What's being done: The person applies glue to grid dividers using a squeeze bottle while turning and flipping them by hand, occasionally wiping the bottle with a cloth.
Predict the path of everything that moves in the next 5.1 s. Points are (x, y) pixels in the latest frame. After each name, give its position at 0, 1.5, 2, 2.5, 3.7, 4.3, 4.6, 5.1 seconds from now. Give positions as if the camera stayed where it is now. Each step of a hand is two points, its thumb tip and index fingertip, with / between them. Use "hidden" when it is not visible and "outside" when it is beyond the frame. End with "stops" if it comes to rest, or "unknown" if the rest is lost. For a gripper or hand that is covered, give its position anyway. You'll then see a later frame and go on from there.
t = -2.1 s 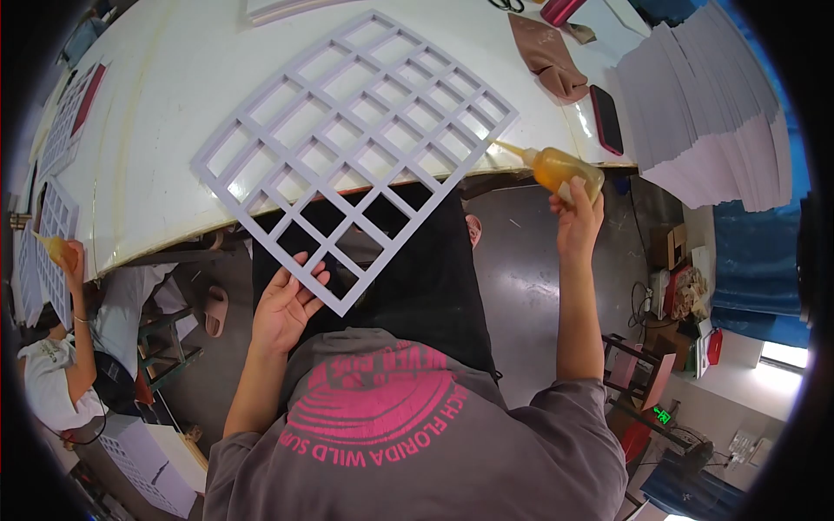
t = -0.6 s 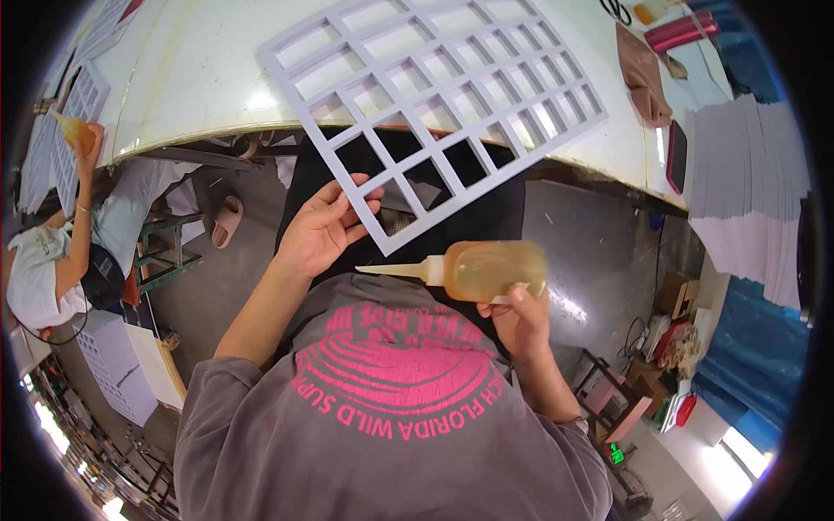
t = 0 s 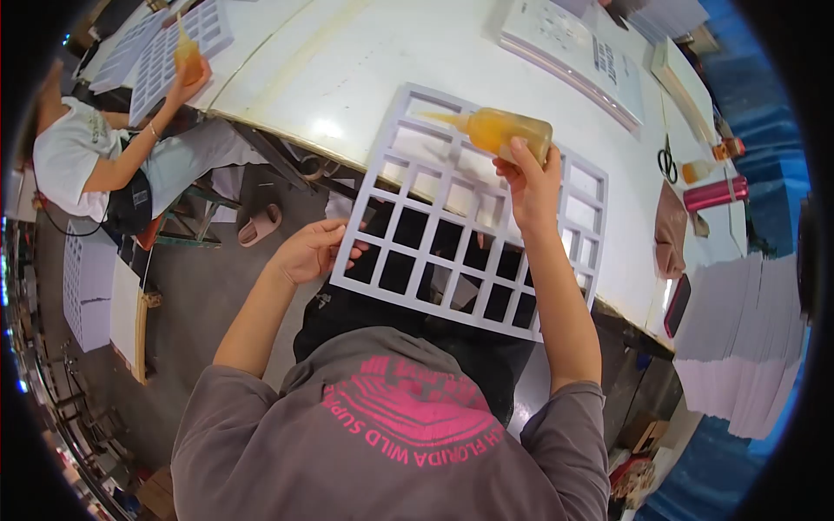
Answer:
squeeze bottle of amber glue: (507, 134) (555, 146) (522, 152) (484, 242) (497, 275) (612, 211) (570, 259) (601, 276)
white grid divider: (472, 212) (445, 203) (441, 200) (439, 202) (459, 194) (482, 193) (486, 195) (505, 199)
left hand: (342, 228)/(361, 225) (332, 232)/(343, 215) (345, 250)/(354, 230) (337, 232)/(346, 214) (369, 243)/(388, 240) (386, 259)/(410, 259) (387, 257)/(411, 257) (374, 237)/(399, 239)
right hand: (519, 139)/(525, 135) (569, 150)/(564, 151) (535, 154)/(536, 152) (504, 250)/(499, 226) (516, 279)/(511, 262) (622, 217)/(618, 217) (581, 268)/(582, 259) (614, 287)/(607, 278)

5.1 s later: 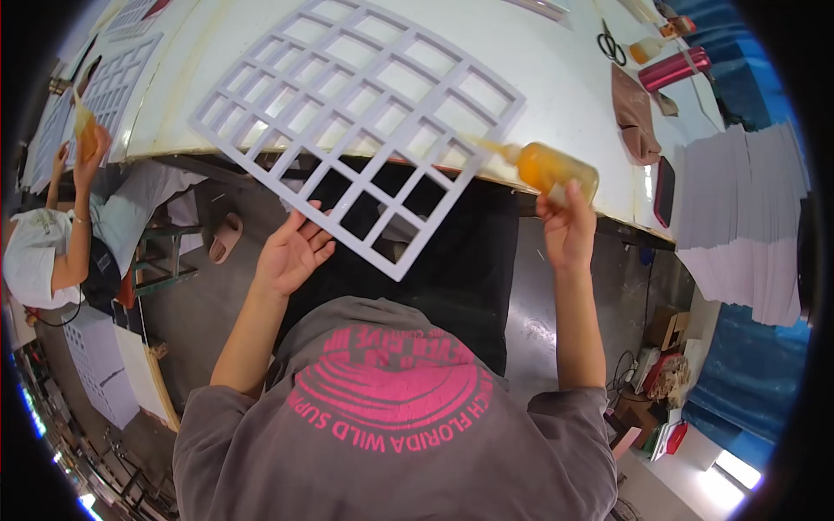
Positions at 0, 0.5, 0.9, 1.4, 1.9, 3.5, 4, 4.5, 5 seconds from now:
squeeze bottle of amber glue: (555, 173) (588, 155) (517, 259) (565, 186) (601, 135) (579, 119) (516, 78) (508, 79) (501, 81)
white grid divider: (361, 117) (363, 111) (360, 125) (357, 112) (353, 98) outside outside hidden hidden
left hand: (290, 211)/(317, 204) (305, 218)/(350, 227) (307, 216)/(351, 229) (256, 194)/(273, 177) (226, 176)/(238, 162) (562, 141)/(558, 103) (523, 110)/(511, 72) unknown
right hand: (574, 182)/(565, 174) (598, 163)/(602, 161) (530, 268)/(533, 246) (597, 195)/(571, 182) (622, 153)/(603, 133) (602, 140)/(563, 124) (785, 232)/(796, 257) unknown

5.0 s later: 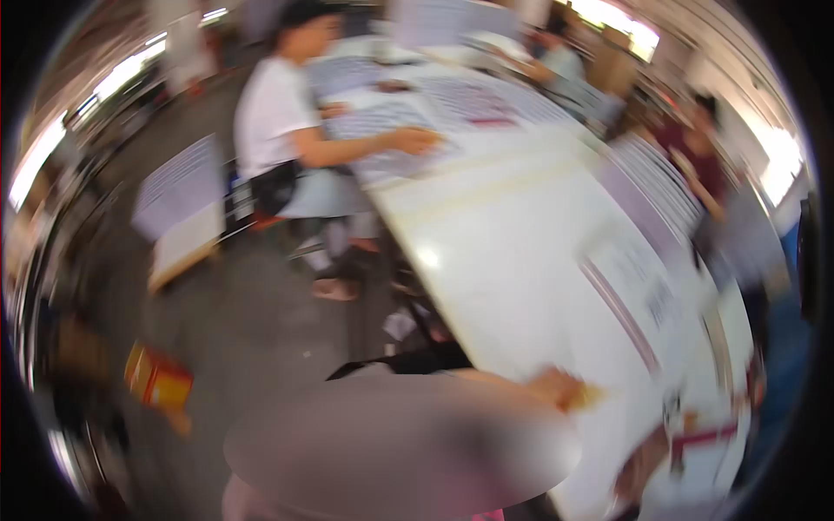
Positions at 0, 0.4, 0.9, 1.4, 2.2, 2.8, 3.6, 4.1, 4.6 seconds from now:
squeeze bottle of amber glue: (573, 393) (584, 400) (568, 381) (486, 273) (524, 415) (561, 498) (650, 440) (649, 406) (627, 413)
stack of white grid dividers: hidden hidden hidden (657, 458) (544, 390) stops
left hand: (565, 414)/(581, 387) (568, 419)/(587, 387) (558, 403)/(568, 374) (486, 294)/(481, 269) (499, 452)/(531, 413) (485, 356)/(493, 325) (440, 450)/(454, 456) (425, 447)/(436, 457) (428, 451)/(440, 461)

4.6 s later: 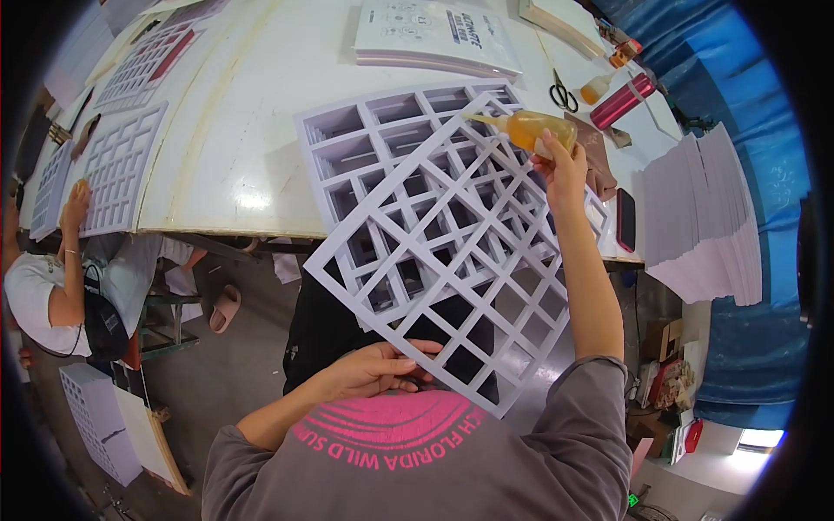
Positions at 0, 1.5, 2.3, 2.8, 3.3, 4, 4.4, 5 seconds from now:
squeeze bottle of amber glue: (541, 133) (606, 181) (496, 294) (616, 243) (630, 250) (517, 344) (633, 295) (601, 320)
left hand: (416, 363)/(436, 350) (418, 357)/(431, 340) (425, 359)/(437, 338) (376, 320)/(389, 296) (394, 347)/(392, 302) (398, 356)/(392, 302) (371, 333)/(361, 282) (364, 325)/(360, 280)
right hand: (550, 131)/(556, 134) (618, 179)/(613, 182) (504, 304)/(516, 281) (631, 251)/(624, 246) (641, 253)/(637, 255) (528, 356)/(530, 330) (646, 305)/(638, 299) (614, 326)/(612, 319)

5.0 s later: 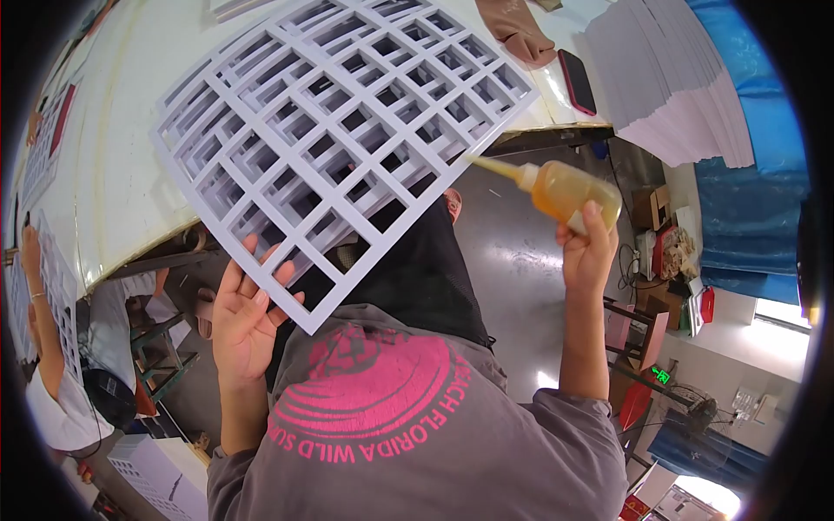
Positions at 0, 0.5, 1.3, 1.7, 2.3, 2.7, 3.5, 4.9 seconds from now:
squeeze bottle of amber glue: (573, 197) (443, 317) (211, 42) (209, 104) (272, 45) (280, 11) (359, 20) (455, 46)
white grid divider: (332, 143) (334, 136) (341, 137) (337, 138) (312, 151) (300, 150) (294, 154) (282, 154)
left hand: (264, 292)/(250, 241) (261, 291)/(254, 243) (192, 307)/(200, 271) (191, 306)/(200, 269) (173, 288)/(174, 260) (201, 310)/(197, 279) (161, 288)/(165, 265) (186, 279)/(190, 253)
right hand: (592, 202)/(588, 192) (459, 336)/(461, 287) (203, 36)/(235, 22) (206, 94)/(224, 84) (279, 30)/(285, 34) (280, 2)/(303, 1) (370, 9)/(373, 12) (472, 40)/(471, 41)

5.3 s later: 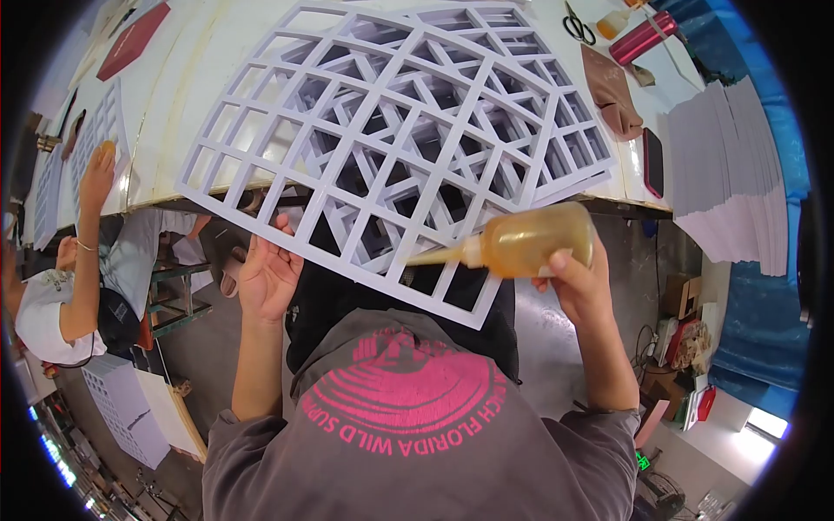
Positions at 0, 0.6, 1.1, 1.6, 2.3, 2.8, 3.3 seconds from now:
squeeze bottle of amber glue: (534, 242) (635, 150) (580, 278) (572, 291) (632, 239) (644, 199) (650, 174)
white grid divider: (375, 146) (357, 144) (356, 156) (352, 146) outside stops
left hand: (256, 239)/(265, 213) (234, 227)/(238, 199) (230, 221)/(234, 191) (211, 218)/(226, 186) (453, 17)/outside (464, 213)/(487, 154) (621, 412)/(677, 331)
right hand: (558, 249)/(554, 215) (653, 154)/(646, 154) (601, 283)/(585, 261) (607, 287)/(575, 273) (666, 256)/(639, 229) (660, 178)/(661, 186) (667, 198)/(651, 185)

